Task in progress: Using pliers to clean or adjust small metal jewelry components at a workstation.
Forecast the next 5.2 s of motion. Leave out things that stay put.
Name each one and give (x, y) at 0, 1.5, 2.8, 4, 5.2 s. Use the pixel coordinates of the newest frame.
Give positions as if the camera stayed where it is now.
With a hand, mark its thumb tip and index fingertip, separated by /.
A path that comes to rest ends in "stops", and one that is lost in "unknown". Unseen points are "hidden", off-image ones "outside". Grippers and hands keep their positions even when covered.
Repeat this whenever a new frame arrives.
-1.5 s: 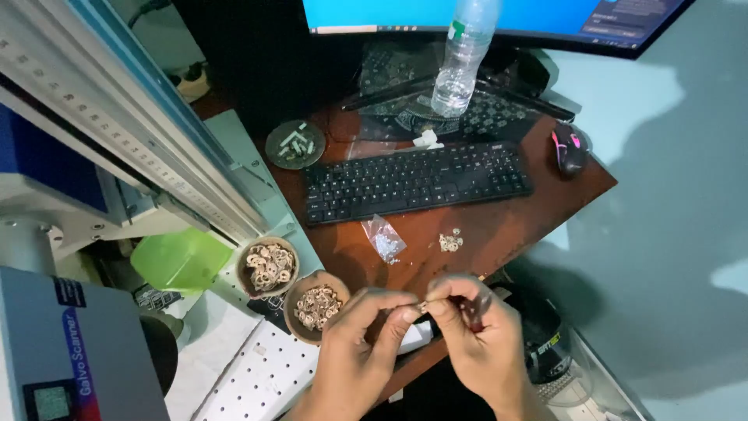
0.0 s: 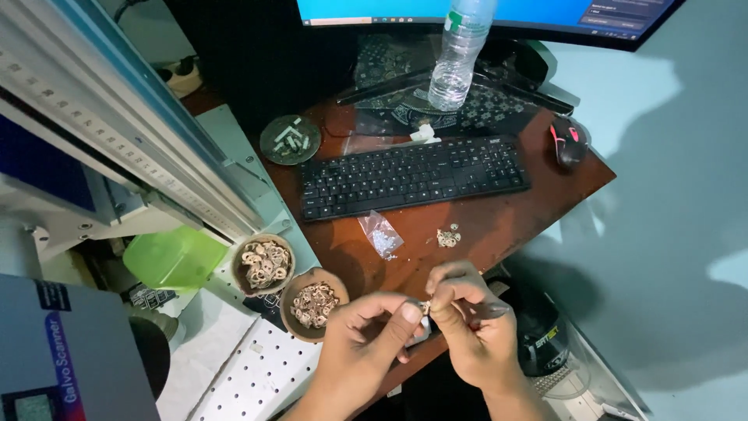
red-handled pliers: (483, 311) (494, 344) hidden (505, 349) (499, 369)
small gold jewelry piece: (425, 308) (433, 340) (434, 366) (433, 351) (418, 346)
left hand: (414, 310)/(424, 318) (424, 343)/(424, 349) (430, 348)/(424, 386) (421, 340)/(429, 363) (412, 339)/(407, 357)
right hand: (440, 301)/(434, 301) (447, 340)/(444, 338) (436, 354)/(439, 359) (519, 285)/(488, 292) (504, 365)/(482, 368)

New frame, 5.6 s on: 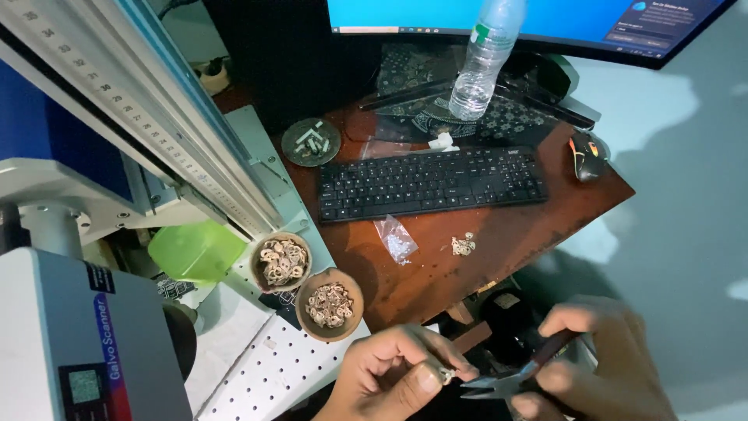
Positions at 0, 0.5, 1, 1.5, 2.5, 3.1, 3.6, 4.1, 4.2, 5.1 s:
red-handled pliers: (514, 384) (504, 373) (505, 377) (505, 379) (503, 381) (507, 393) (512, 400) (506, 374) (501, 374) (489, 378)
small gold jewelry piece: (446, 374) (451, 377) (454, 383) (452, 386) (451, 378) (457, 395) (463, 406) (442, 364) (440, 362) (447, 366)
left hand: (438, 364)/(444, 374) (442, 366)/(448, 373) (447, 370)/(452, 379) (447, 374)/(451, 383) (451, 368)/(459, 373) (458, 385)/(460, 390) (464, 398)/(463, 400) (441, 365)/(444, 364) (438, 363)/(438, 365) (444, 373)/(443, 371)
right hand: (520, 375)/(552, 397) (524, 374)/(551, 379) (524, 374)/(547, 373) (525, 376)/(552, 378) (514, 379)/(552, 393) (514, 393)/(557, 391) (517, 408)/(551, 397) (524, 370)/(541, 390) (517, 370)/(537, 395) (502, 371)/(527, 386)

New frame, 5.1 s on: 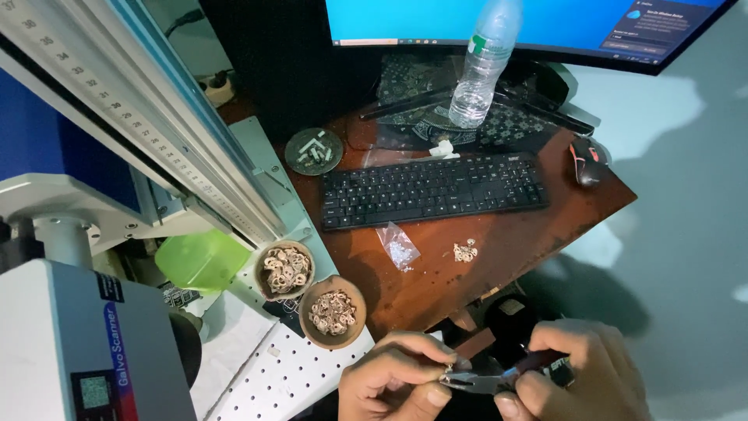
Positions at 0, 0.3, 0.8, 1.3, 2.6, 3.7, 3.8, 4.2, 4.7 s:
red-handled pliers: (491, 384) (492, 387) (497, 394) (491, 382) (506, 367) (494, 381) (477, 377) (471, 371) (493, 394)
small gold jewelry piece: (448, 372) (448, 378) (451, 388) (444, 377) (439, 366) (442, 353) (439, 354) (438, 350) (443, 349)
left hand: (445, 378)/(444, 376) (445, 380)/(448, 379) (447, 388)/(449, 384) (442, 382)/(442, 380) (438, 369)/(434, 372) (439, 354)/(443, 355) (439, 355)/(443, 354) (441, 358)/(445, 356) (431, 351)/(446, 357)
right hand: (503, 377)/(529, 392) (506, 377)/(538, 404) (511, 388)/(542, 404) (508, 370)/(537, 402) (515, 371)/(523, 397) (498, 393)/(497, 396) (503, 395)/(494, 391) (503, 391)/(482, 369) (491, 396)/(483, 384)

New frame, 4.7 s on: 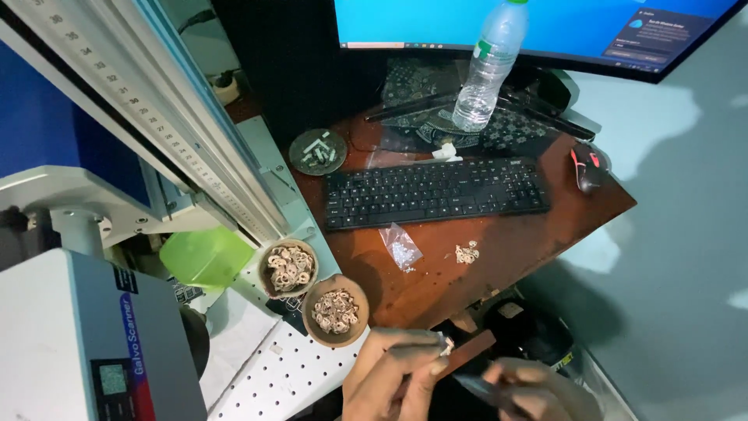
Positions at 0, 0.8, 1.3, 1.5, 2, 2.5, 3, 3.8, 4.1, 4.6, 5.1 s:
red-handled pliers: (493, 394) (487, 377) (511, 325) (502, 323) (487, 240) (447, 255) (462, 256) (431, 266) (454, 256) (496, 297) (516, 299)
small gold jewelry piece: (448, 346) (445, 342) (464, 350) (460, 349) (475, 260) hidden hidden hidden hidden hidden hidden
small gold jewelry piece: hidden hidden hidden hidden hidden hidden hidden hidden (350, 302) (442, 300) (450, 302)
left hand: (436, 348)/(450, 354) (437, 338)/(448, 346) (447, 348)/(452, 346) (444, 348)/(456, 345) (404, 308)/(407, 293) (364, 297)/(373, 285) (340, 304)/(351, 312) (342, 310)/(345, 320) (352, 313)/(354, 308) (441, 309)/(441, 289) (438, 308)/(440, 298)
right hand: (491, 396)/(484, 384) (495, 377)/(475, 372) (479, 377)/(472, 331) (471, 352)/(487, 350) (484, 266)/(495, 268) (433, 276)/(456, 277) (437, 274)/(452, 282) (430, 276)/(434, 280) (441, 281)/(440, 283) (445, 313)/(454, 300) (458, 309)/(479, 300)

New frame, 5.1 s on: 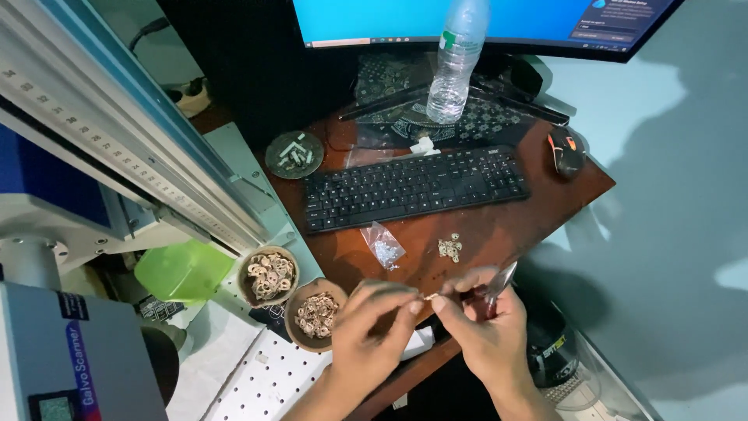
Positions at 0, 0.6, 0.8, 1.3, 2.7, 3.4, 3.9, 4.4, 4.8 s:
red-handled pliers: (496, 289) (495, 294) (495, 312) (505, 296) (533, 405) (504, 353) (493, 327) (495, 330) (494, 334)
small gold jewelry piece: (429, 297) (425, 299) (423, 309) (437, 324) (435, 366) (436, 359) (437, 375) (433, 378) (434, 390)
left hand: (414, 305)/(416, 295) (413, 313)/(419, 301) (414, 314)/(420, 310) (424, 333)/(431, 321) (426, 371)/(435, 361) (412, 359)/(422, 363) (430, 374)/(438, 362) (427, 374)/(435, 368) (423, 385)/(438, 379)
right hand: (439, 303)/(459, 293) (438, 307)/(447, 285) (437, 313)/(442, 300) (448, 322)/(455, 303) (447, 371)/(458, 348) (441, 364)/(446, 345) (448, 375)/(443, 332) (448, 373)/(438, 329) (449, 379)/(439, 335)

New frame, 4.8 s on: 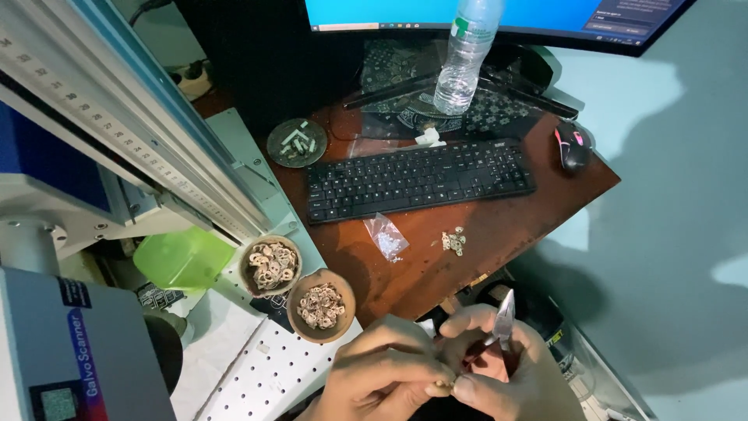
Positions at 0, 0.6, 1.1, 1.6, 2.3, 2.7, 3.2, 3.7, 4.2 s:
right hand: (457, 373)/(446, 329) (459, 382)/(452, 327) (446, 378)/(456, 380) (436, 392)/(443, 391) (435, 381)/(444, 396) (441, 383)/(434, 375) (433, 385)/(429, 374) (435, 382)/(435, 378) (431, 368)/(437, 383)

